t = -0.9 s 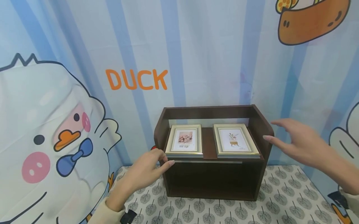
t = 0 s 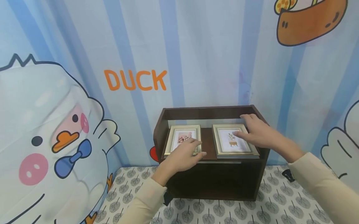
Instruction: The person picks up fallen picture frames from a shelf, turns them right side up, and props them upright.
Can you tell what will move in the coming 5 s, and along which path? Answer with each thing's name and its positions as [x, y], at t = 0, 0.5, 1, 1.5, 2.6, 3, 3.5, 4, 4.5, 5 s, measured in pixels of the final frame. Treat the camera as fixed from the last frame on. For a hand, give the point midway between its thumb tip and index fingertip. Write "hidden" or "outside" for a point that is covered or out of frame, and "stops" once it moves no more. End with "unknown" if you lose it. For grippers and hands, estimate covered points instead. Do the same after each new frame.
gold picture frame with potted plant print: [233, 141] [233, 141] [233, 141] [232, 140] [233, 144] [231, 143] [229, 139] [229, 132] [228, 127] [230, 127]
left hand: [201, 144] [213, 141] [217, 140] [219, 145] [220, 150] [217, 148] [213, 146] [208, 136] [207, 132] [208, 132]
right hand: [232, 123] [230, 125] [228, 128] [231, 131] [234, 133] [236, 130] [238, 127] [238, 115] [239, 111] [242, 112]

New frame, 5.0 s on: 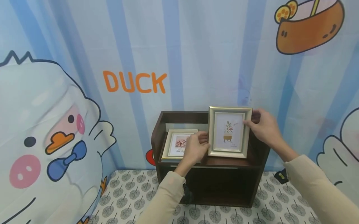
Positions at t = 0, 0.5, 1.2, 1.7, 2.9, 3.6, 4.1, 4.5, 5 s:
left hand: [207, 136] [207, 139] [207, 140] [210, 142] [221, 148] [224, 149] [227, 149] [227, 149] [222, 147]
right hand: [241, 117] [245, 120] [246, 115] [243, 112] [232, 108] [221, 115] [224, 112] [225, 101] [218, 110]

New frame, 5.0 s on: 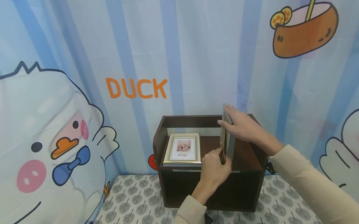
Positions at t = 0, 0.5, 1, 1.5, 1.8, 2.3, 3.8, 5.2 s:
left hand: [223, 150] [219, 149] [211, 147] [207, 148] [206, 148] [206, 149] [228, 157] [223, 156]
right hand: [217, 113] [217, 114] [213, 115] [208, 118] [207, 118] [204, 119] [209, 107] [218, 107]

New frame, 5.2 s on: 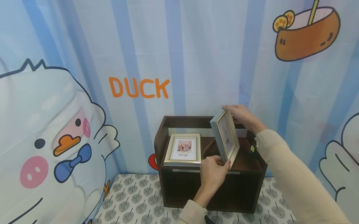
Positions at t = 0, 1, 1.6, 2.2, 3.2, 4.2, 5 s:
gold picture frame with potted plant print: [226, 137] [229, 136] [230, 135] [234, 135] [238, 136] stops
left hand: [224, 157] [216, 150] [212, 145] [213, 145] [216, 145] [197, 148] [181, 151]
right hand: [219, 108] [230, 108] [239, 112] [246, 117] [250, 117] [230, 115] [195, 129]

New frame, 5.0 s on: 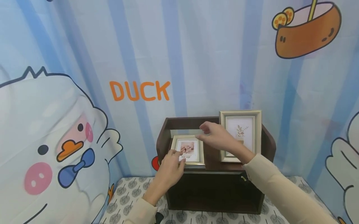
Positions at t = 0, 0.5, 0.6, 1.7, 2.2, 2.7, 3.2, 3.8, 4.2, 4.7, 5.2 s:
gold picture frame with pink flower print: [186, 150] [186, 150] [186, 150] [187, 151] [186, 148] [187, 149] [185, 143] stops
left hand: [183, 153] [179, 152] [177, 152] [176, 155] [176, 155] [176, 156] [175, 154] [169, 151] [171, 151] [171, 150] [166, 129]
right hand: [196, 130] [193, 133] [194, 133] [201, 139] [200, 134] [203, 134] [201, 126] [201, 122] [202, 124] [203, 125] [202, 127]

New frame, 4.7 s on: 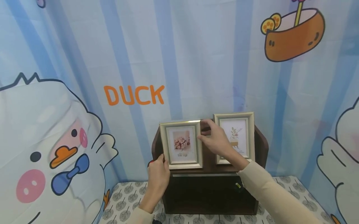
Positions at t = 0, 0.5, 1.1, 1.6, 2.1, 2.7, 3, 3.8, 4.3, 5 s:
gold picture frame with pink flower print: [182, 145] [182, 145] [182, 145] [182, 144] [179, 143] [173, 145] [168, 144] [168, 143] [167, 146] [168, 146]
left hand: [167, 153] [161, 132] [164, 124] [165, 120] [167, 115] [170, 114] [170, 114] [170, 117] [168, 128] [169, 128]
right hand: [197, 128] [197, 129] [199, 152] [197, 156] [188, 161] [175, 164] [168, 164] [166, 162] [167, 162] [175, 141]

